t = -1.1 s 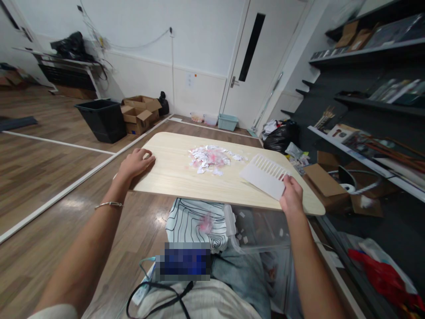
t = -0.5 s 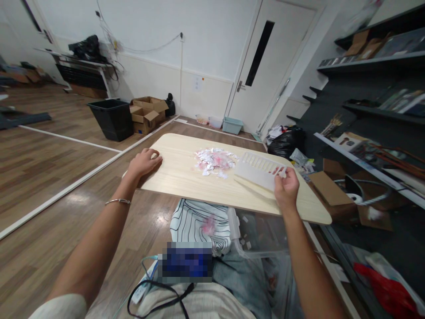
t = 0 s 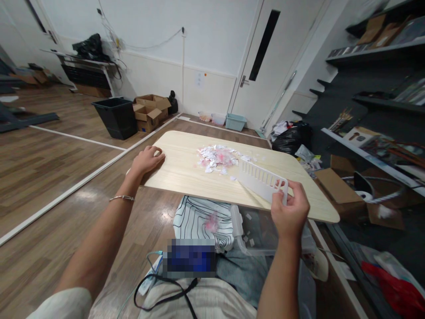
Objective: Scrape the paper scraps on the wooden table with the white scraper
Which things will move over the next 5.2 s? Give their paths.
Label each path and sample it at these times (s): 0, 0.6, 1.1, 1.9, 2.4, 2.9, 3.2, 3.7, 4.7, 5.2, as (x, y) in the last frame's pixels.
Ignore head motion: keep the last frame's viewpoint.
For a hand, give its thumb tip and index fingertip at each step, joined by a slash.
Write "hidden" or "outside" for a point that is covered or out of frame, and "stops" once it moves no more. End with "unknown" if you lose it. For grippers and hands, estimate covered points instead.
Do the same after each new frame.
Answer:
white slotted plastic scraper: (262, 183) (277, 192) (280, 195) (283, 199) (282, 196) (282, 201) (282, 203) (282, 202) (284, 195) (285, 195)
right hand: (273, 191)/(277, 183) (286, 204)/(295, 195) (293, 206)/(300, 197) (295, 211)/(304, 204) (294, 210)/(300, 202) (292, 214)/(294, 206) (292, 216)/(294, 210) (289, 209)/(296, 209) (295, 202)/(299, 198) (301, 201)/(306, 201)

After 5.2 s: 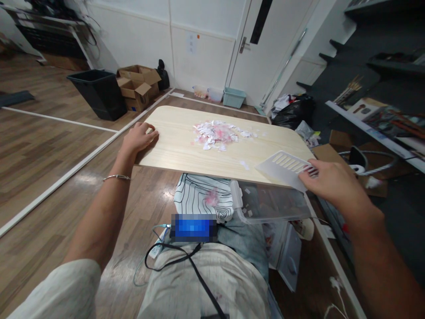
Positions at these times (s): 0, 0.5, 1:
left hand: (157, 132)/(155, 132) (156, 132)/(153, 131) (117, 127)/(122, 140)
right hand: (302, 174)/(307, 173) (296, 164)/(289, 166) (290, 168)/(289, 168)

